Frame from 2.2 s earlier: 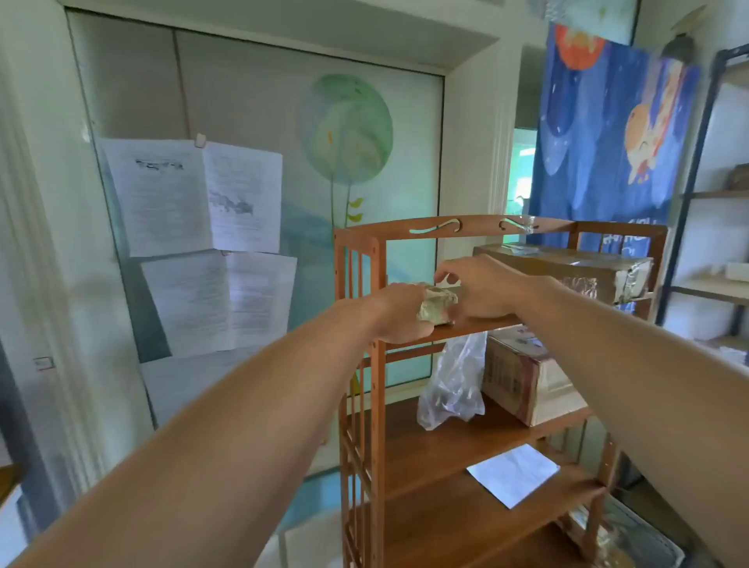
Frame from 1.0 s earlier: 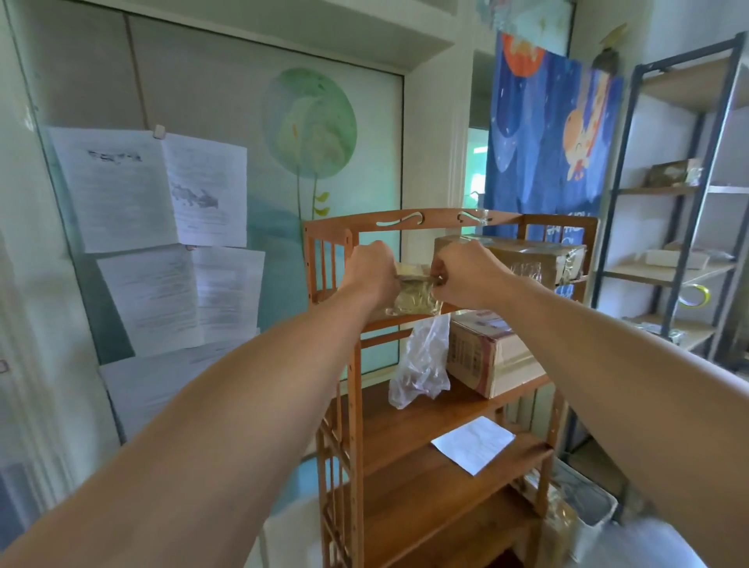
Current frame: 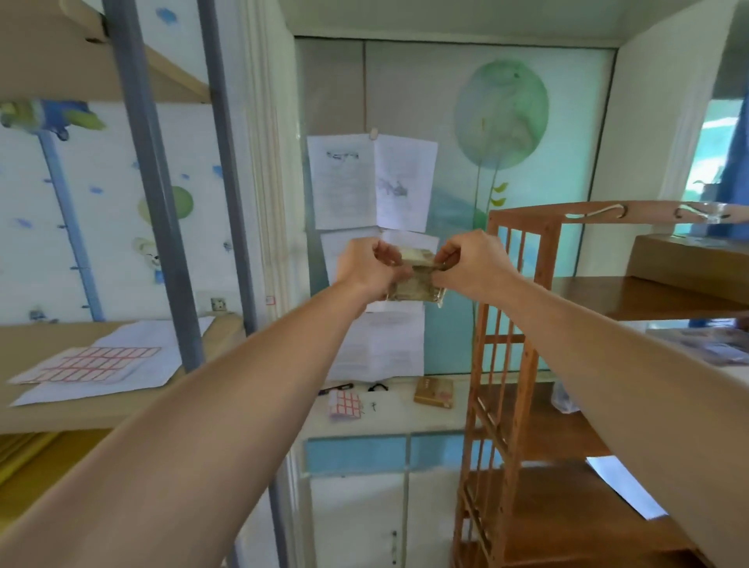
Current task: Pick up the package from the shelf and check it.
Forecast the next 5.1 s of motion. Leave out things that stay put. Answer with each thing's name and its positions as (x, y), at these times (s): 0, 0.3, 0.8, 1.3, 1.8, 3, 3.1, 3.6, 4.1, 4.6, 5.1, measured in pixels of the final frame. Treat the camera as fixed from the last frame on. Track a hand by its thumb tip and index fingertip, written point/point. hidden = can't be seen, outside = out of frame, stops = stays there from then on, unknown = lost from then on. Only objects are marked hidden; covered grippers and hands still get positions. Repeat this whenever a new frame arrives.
small yellow-taped package: (415, 275) (403, 271) (409, 277) (374, 296) (95, 326) outside outside outside outside outside outside
left hand: (413, 271)/(401, 260) (395, 278)/(386, 264) (390, 269)/(386, 274) (350, 310)/(343, 311) (60, 350)/(47, 327) outside outside outside outside outside outside
right hand: (433, 276)/(436, 267) (418, 263)/(421, 263) (425, 263)/(433, 262) (395, 305)/(411, 284) (122, 345)/(159, 304) outside outside outside outside outside outside

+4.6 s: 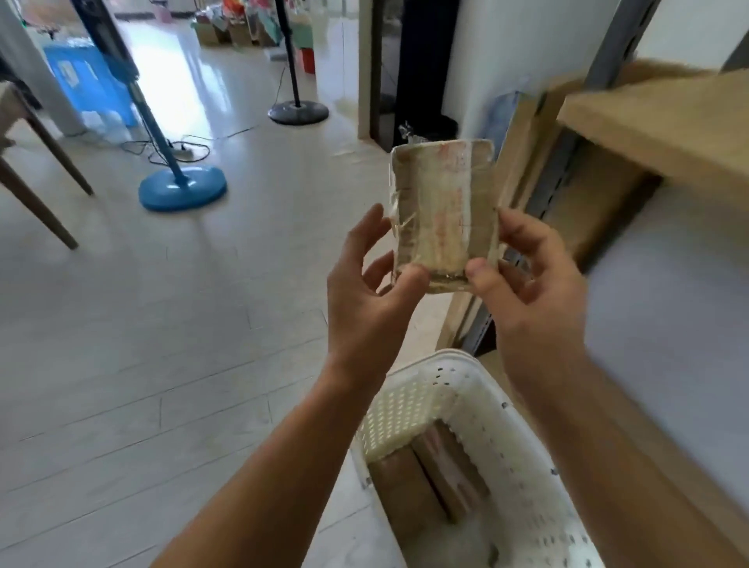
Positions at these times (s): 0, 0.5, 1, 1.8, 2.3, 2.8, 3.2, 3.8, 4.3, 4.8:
small yellow-taped package: (444, 215) (457, 387) outside hidden outside outside outside hidden hidden outside
left hand: (426, 262)/(387, 205) (438, 421)/(422, 359) outside unknown
right hand: (472, 261)/(489, 216) (483, 437)/(502, 391) outside unknown

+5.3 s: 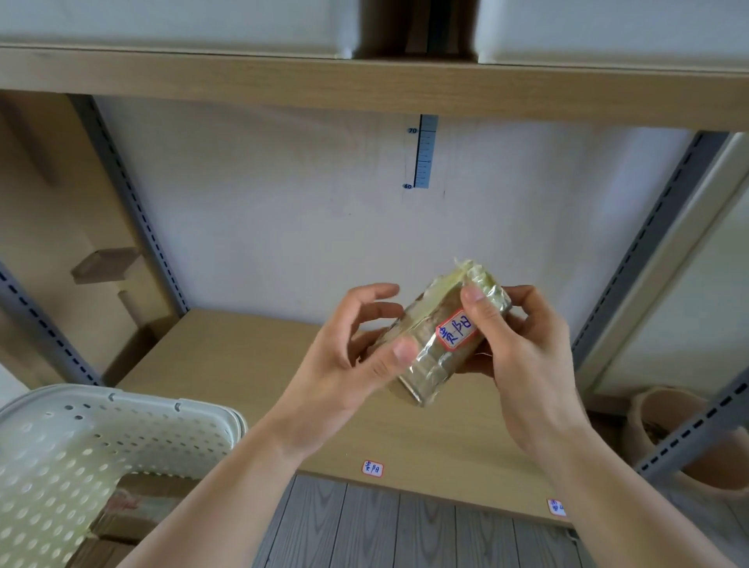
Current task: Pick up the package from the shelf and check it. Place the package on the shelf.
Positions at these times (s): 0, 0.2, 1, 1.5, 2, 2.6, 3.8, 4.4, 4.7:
small yellow-taped package: (442, 333) (432, 332) (416, 315) (404, 377) (393, 375) (394, 343) (388, 349) stops
left hand: (422, 349)/(403, 299) (433, 368)/(407, 310) (366, 304)/(371, 311) (360, 403)/(368, 381) (355, 382)/(366, 368) (369, 353)/(366, 337) (272, 394)/(276, 348) (82, 467)/(84, 433) (90, 468)/(88, 446)
right hand: (464, 286)/(469, 301) (472, 278)/(492, 316) (463, 305)/(467, 304) (429, 397)/(440, 371) (421, 389)/(416, 376) (414, 364)/(415, 345) (330, 399)/(342, 336) (99, 496)/(121, 431) (126, 492)/(152, 453)

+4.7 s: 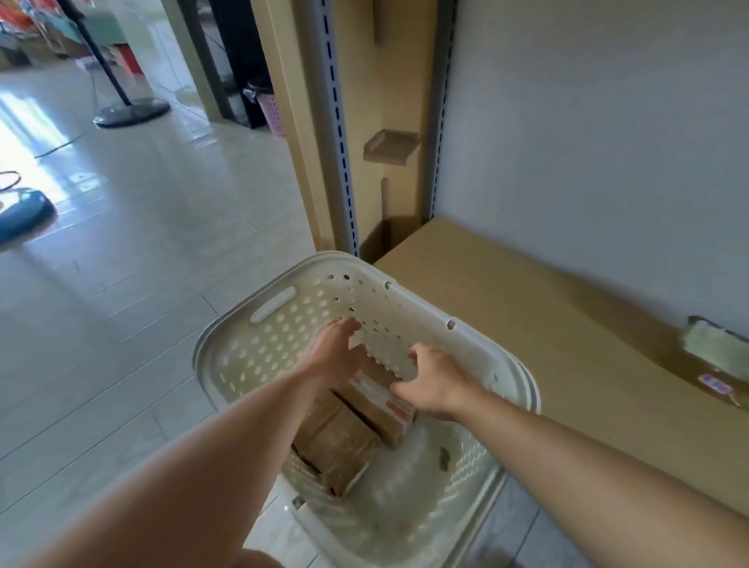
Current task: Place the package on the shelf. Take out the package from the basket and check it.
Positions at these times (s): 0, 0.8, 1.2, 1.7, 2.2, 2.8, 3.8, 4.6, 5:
cardboard box with red-and-white tape: (378, 401) (368, 384) (357, 339) (588, 338) outside outside outside hidden hidden
left hand: (360, 344)/(357, 320) (352, 364)/(335, 354) (333, 307)/(306, 292) (500, 280)/(446, 263) outside outside outside unknown
right hand: (394, 388)/(409, 357) (382, 380)/(378, 386) (394, 347)/(397, 355) (694, 337)/(730, 307) outside unknown

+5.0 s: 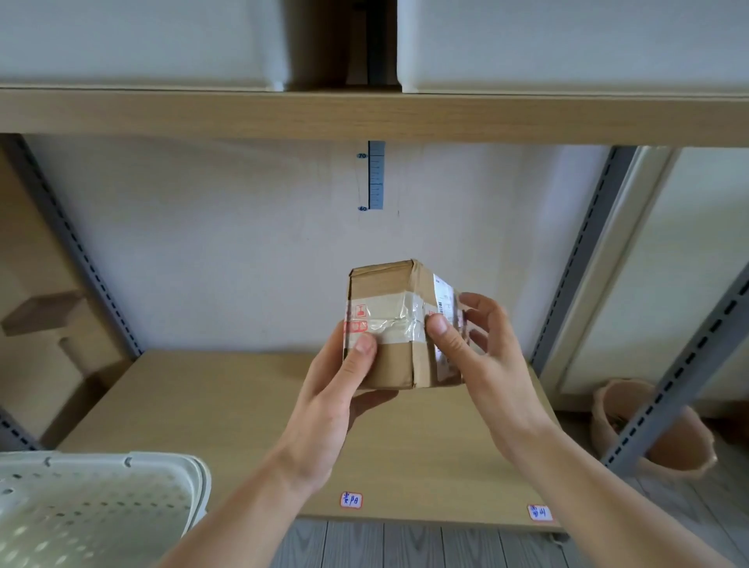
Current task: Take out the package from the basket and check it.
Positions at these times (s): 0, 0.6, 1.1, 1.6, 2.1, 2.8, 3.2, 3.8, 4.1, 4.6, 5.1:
cardboard box with red-and-white tape: (404, 324) (424, 331) (402, 328) (412, 336) (408, 325) (423, 317) (430, 309) (409, 294) (402, 294) (407, 297) (422, 322)
left hand: (380, 336)/(401, 313) (357, 323)/(357, 294) (334, 321)/(314, 272) (396, 374)/(324, 281) (348, 324)/(319, 285) (348, 326)/(324, 319) (336, 314)/(314, 264) (310, 303)/(293, 256) (299, 299)/(293, 256) (360, 360)/(322, 273) (347, 338)/(324, 276)
right hand: (429, 322)/(449, 296) (456, 333)/(507, 279) (450, 350)/(465, 307) (437, 357)/(462, 302) (476, 327)/(501, 313) (512, 325)/(519, 275) (531, 314)/(552, 269) (472, 368)/(517, 249) (459, 369)/(519, 250) (455, 363)/(507, 260) (527, 327)/(510, 281)

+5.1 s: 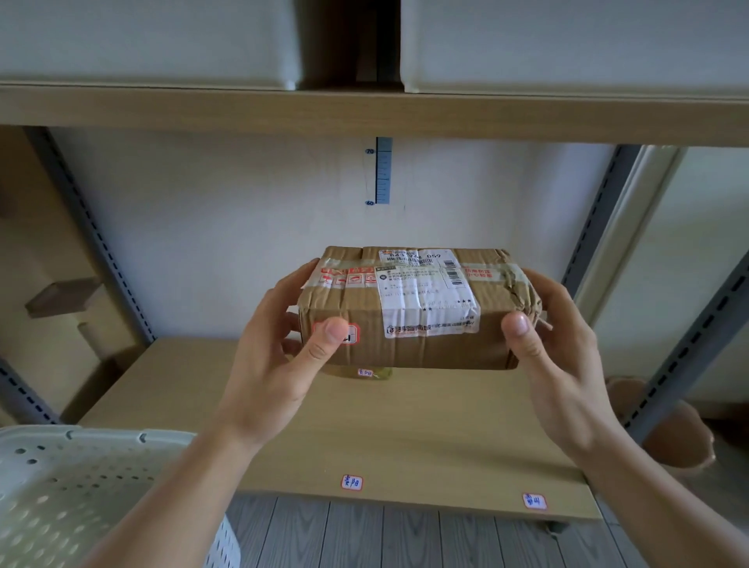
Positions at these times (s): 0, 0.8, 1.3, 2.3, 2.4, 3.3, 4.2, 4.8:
cardboard box with red-and-white tape: (419, 307) (426, 313) (416, 305) (417, 296) (424, 294) (429, 276) (417, 313) (391, 350)
left hand: (349, 319)/(329, 263) (334, 307)/(361, 299) (367, 353)/(332, 269) (357, 331)/(328, 261) (332, 297)/(322, 269) (304, 285)/(290, 239) (308, 282)/(350, 297) (293, 294)/(333, 311)
right hand: (514, 312)/(505, 272) (524, 292)/(487, 299) (482, 319)/(503, 255) (485, 333)/(508, 270) (490, 317)/(517, 295) (512, 310)/(551, 261) (514, 302)/(501, 284) (467, 335)/(453, 347)

